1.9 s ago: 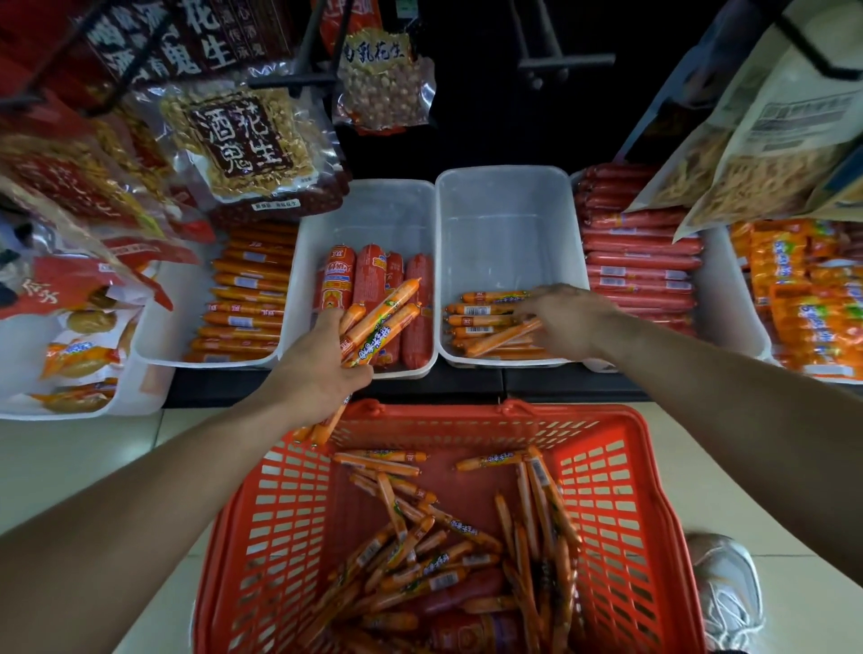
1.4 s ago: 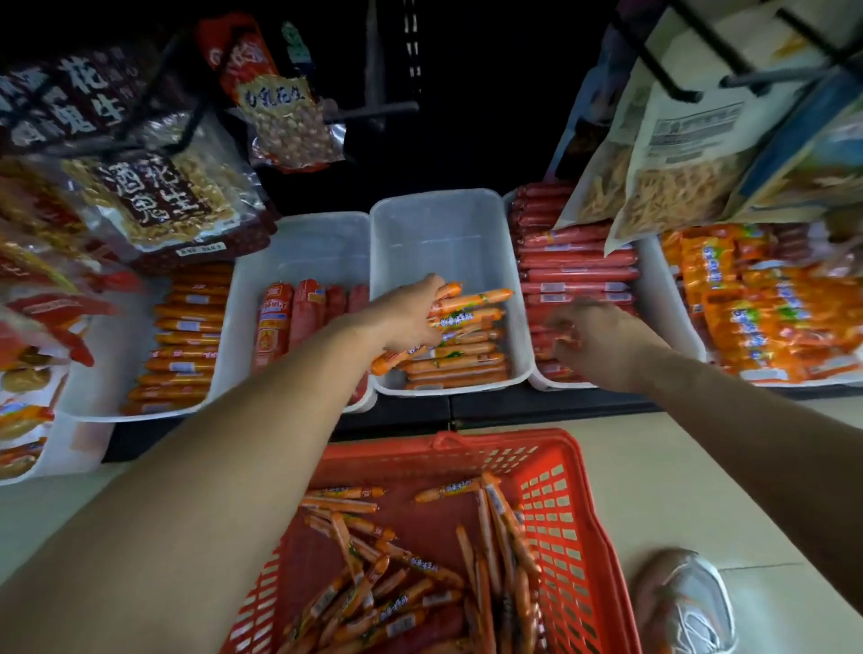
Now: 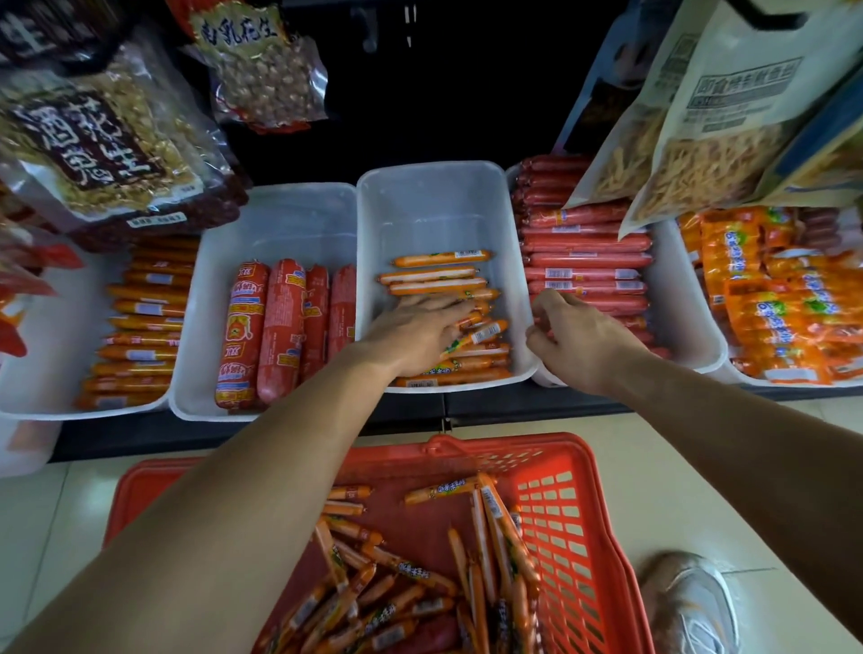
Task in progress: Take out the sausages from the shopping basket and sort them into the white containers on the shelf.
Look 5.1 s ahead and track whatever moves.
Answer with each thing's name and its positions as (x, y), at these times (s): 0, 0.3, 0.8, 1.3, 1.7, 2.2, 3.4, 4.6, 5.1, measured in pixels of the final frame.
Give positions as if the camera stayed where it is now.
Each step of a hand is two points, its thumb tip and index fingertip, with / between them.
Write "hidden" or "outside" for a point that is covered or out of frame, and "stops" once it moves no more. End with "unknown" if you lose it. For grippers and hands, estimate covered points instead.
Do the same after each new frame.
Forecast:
bunch of thin orange sausages: (456, 318) (459, 315) (457, 314) (435, 304) stops
bunch of thin orange sausages: hidden hidden hidden hidden hidden (345, 593) (323, 605) (281, 576) (284, 569)
bunch of thin orange sausages: hidden hidden hidden hidden hidden (379, 607) (379, 607) (341, 620) (421, 565)
left hand: (461, 328)/(473, 295) (471, 333)/(455, 289) (457, 343)/(469, 304) (362, 409)/(372, 392) outside/(301, 622) (355, 630)/(316, 570) outside/(317, 589) (288, 599)/(271, 543) (283, 609)/(272, 548)
right hand: (527, 326)/(533, 316) (526, 325)/(533, 323) (525, 328)/(525, 319) (468, 380)/(474, 347) (440, 612)/(449, 544) (380, 613)/(400, 531) (390, 591)/(398, 526) outside/(352, 612) (437, 620)/(438, 576)

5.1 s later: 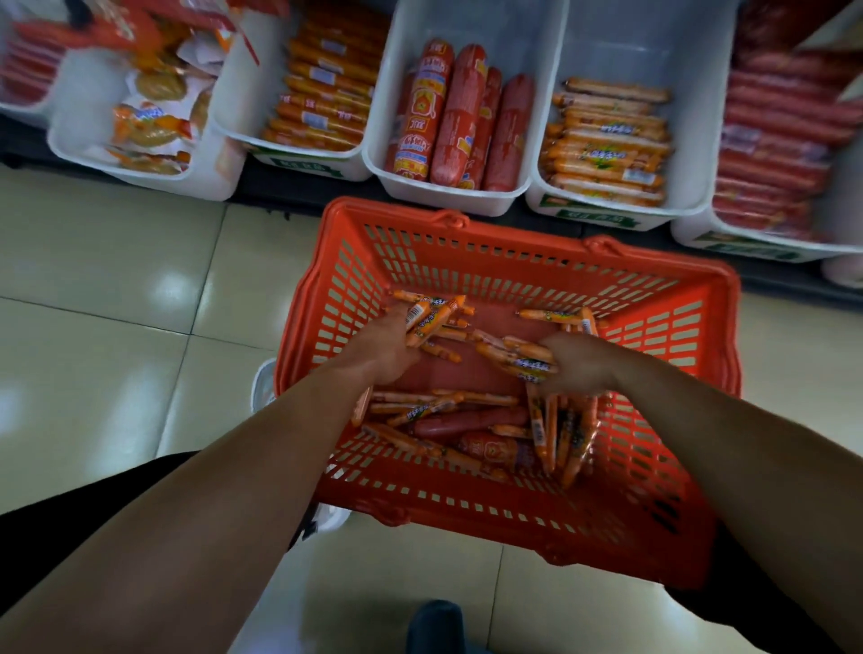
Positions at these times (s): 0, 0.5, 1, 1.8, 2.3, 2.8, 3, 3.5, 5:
bunch of thin orange sausages: (423, 325) (440, 229) (450, 129) (470, 127) (559, 128) (613, 143) (621, 152) (619, 149) (616, 136)
bunch of thin orange sausages: (523, 359) (650, 208) (607, 159) (587, 171) (601, 180) stops
left hand: (419, 351)/(410, 311) (425, 269)/(424, 203) (441, 157)/(438, 106) (469, 152)/(459, 105) (553, 147)/(560, 97) (613, 155)/(653, 110) (638, 181)/(659, 119) (647, 188)/(639, 113) (639, 135)/(636, 91)
right hand: (534, 393)/(539, 367) (685, 262)/(677, 201) (624, 193)/(620, 147) (594, 195)/(604, 161) (695, 185)/(686, 144) (707, 189)/(713, 135) (708, 188)/(719, 130) stops

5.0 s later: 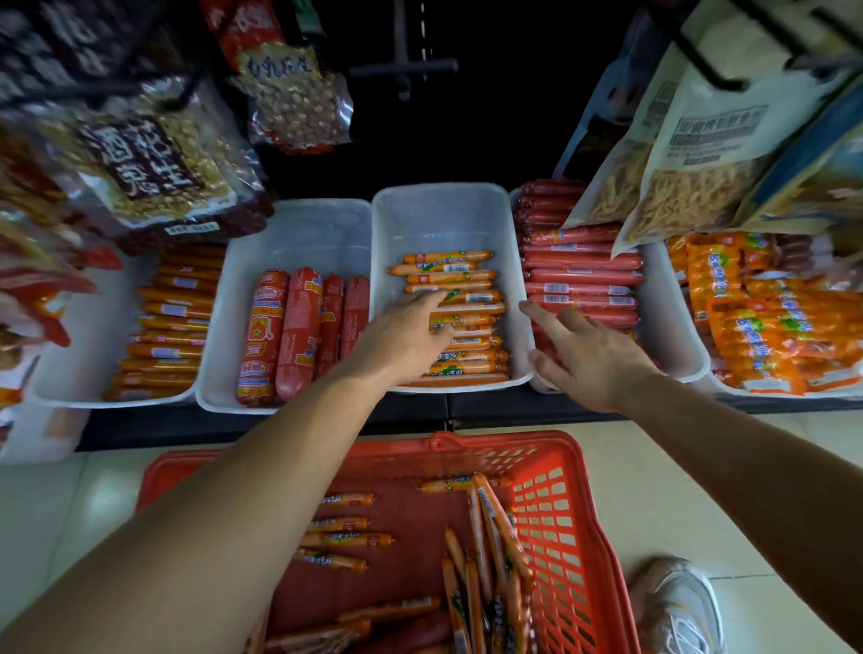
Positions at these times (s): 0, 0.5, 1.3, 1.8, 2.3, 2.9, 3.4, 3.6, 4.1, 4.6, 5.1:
bunch of thin orange sausages: hidden (328, 645) (328, 645) (328, 639) (332, 648) (337, 639) (332, 615) (315, 569) (349, 582) (355, 580) (379, 595)
bunch of thin orange sausages: (488, 556) (488, 556) (482, 563) (478, 566) (455, 589) (410, 575) (417, 571) (424, 547) (419, 526) (437, 535) (458, 540)
left hand: (455, 322)/(446, 283) (321, 525)/(325, 506) (356, 604)/(352, 567) (330, 599)/(326, 584) (352, 619)/(334, 590) outside/(332, 596) (340, 620)/(328, 608) (324, 574)/(316, 574) (356, 616)/(333, 571) (352, 618)/(336, 581) (377, 627)/(369, 570)
right hand: (531, 352)/(525, 301) (434, 474)/(433, 424) (435, 567)/(496, 501) (452, 562)/(482, 542) (410, 629)/(405, 603) (389, 635)/(419, 548) (407, 622)/(420, 573) (417, 594)/(432, 556) (398, 570)/(428, 510) (408, 569)/(422, 522) (432, 581)/(440, 528)

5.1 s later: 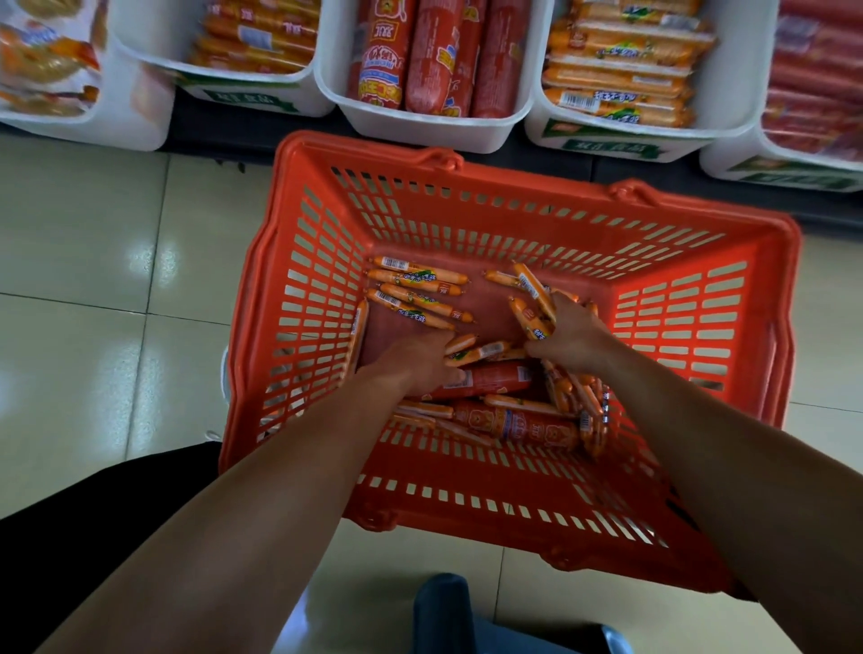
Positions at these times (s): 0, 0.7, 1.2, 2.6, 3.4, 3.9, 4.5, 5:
bunch of thin orange sausages: (465, 352) (419, 310) (372, 148) (434, 82) (438, 77) outside (680, 10) outside
bunch of thin orange sausages: (546, 324) (553, 291) (708, 8) (611, 75) (630, 76) (632, 92) stops
left hand: (465, 373)/(455, 332) (415, 342)/(394, 312) (342, 211)/(289, 169) (414, 137)/(389, 117) (418, 134)/(395, 118) (541, 33)/(509, 9) (666, 23)/outside (716, 36)/outside
right hand: (523, 348)/(535, 308) (535, 333)/(542, 282) (712, 78)/outside (615, 83)/(594, 2) (705, 51)/(677, 29) (776, 57)/outside (782, 95)/(759, 103) (780, 90)/(751, 119)

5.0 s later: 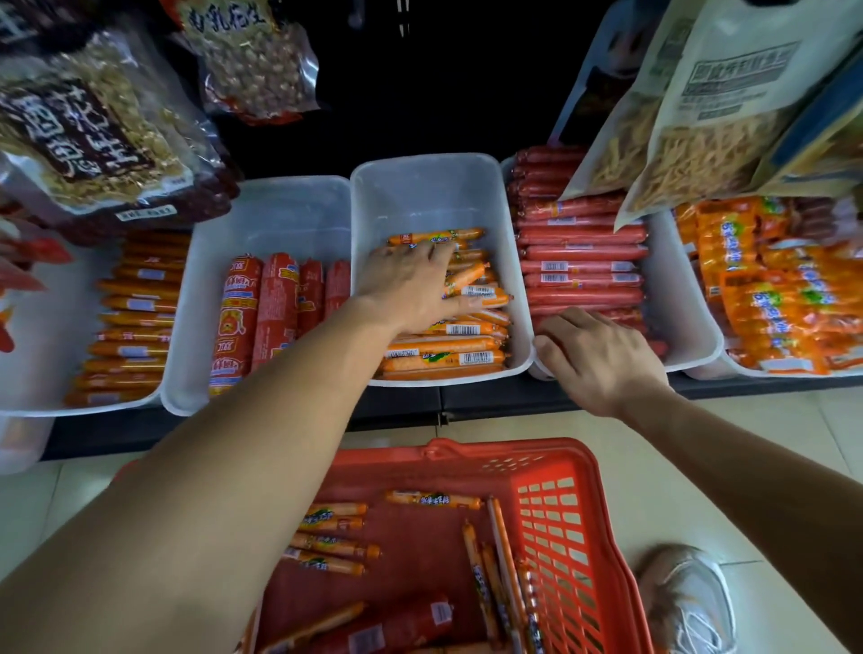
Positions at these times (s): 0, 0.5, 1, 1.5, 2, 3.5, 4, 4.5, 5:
bunch of thin orange sausages: (456, 281) (457, 283) (458, 270) (448, 248) (439, 228) (415, 239) stops
thick red sausage: (383, 630) (383, 630) (383, 630) (383, 630) (383, 630) (383, 630) (384, 628) (438, 583) (459, 573)
left hand: (483, 301)/(448, 244) (476, 327)/(465, 250) (471, 296)/(458, 235) (456, 284)/(468, 244) (472, 266)/(454, 214) (264, 626)/(258, 584) outside/(330, 608) outside/(342, 614) outside/(405, 640)
right hand: (540, 334)/(543, 341) (542, 335)/(550, 346) (540, 334)/(548, 344) (540, 333)/(548, 346) (540, 336)/(546, 347) (394, 532)/(400, 490) outside/(392, 602) (451, 618)/(454, 551) (475, 614)/(474, 550)

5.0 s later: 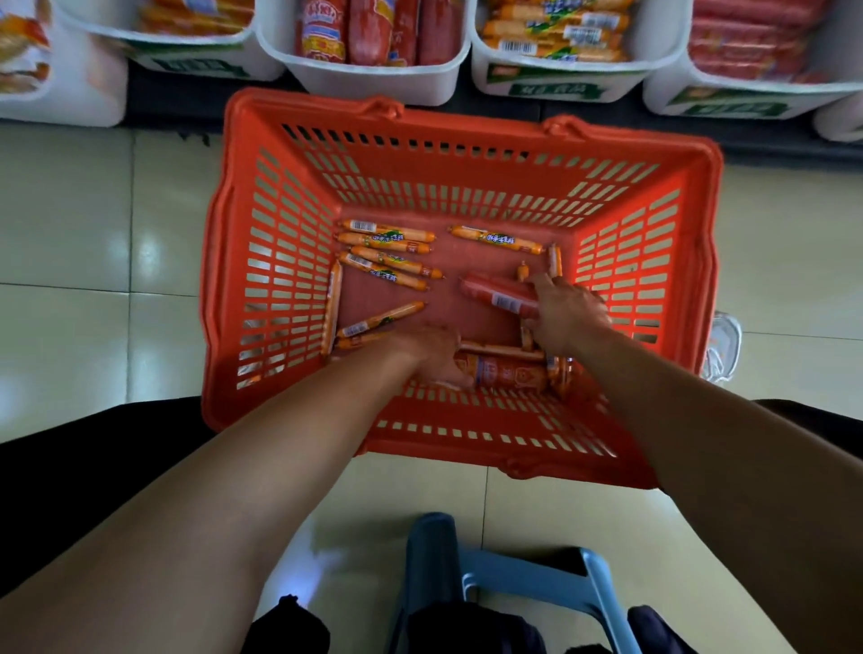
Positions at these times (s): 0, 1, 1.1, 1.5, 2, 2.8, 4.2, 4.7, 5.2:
thick red sausage: (512, 299) (509, 224) (500, 190) (473, 83) outside (428, 8) stops
thick red sausage with printed label: (488, 371) (372, 277) (342, 237) (275, 108) (269, 37) (353, 5) stops
bunch of thin orange sausages: hidden (376, 336) (376, 336) (376, 336) (376, 336) (376, 336) (388, 330) (388, 330) (404, 332)
bunch of thin orange sausages: (542, 310) (542, 310) (542, 310) (542, 310) (542, 310) (542, 310) (486, 327) (476, 325) (467, 311)
left hand: (474, 376)/(458, 340) (322, 329)/(327, 263) (273, 303)/(274, 220) (207, 161)/(164, 104) (218, 57)/(171, 29) (316, 65)/(295, 41) (384, 344)/(355, 286) (385, 329)/(345, 265) (393, 371)/(390, 300)
right hand: (526, 322)/(533, 279) (530, 273)/(548, 211) (531, 249)/(542, 169) (467, 119)/(501, 38) (426, 3)/outside (490, 79)/(503, 33) (487, 333)/(515, 295) (472, 339)/(506, 296) (456, 339)/(487, 274)

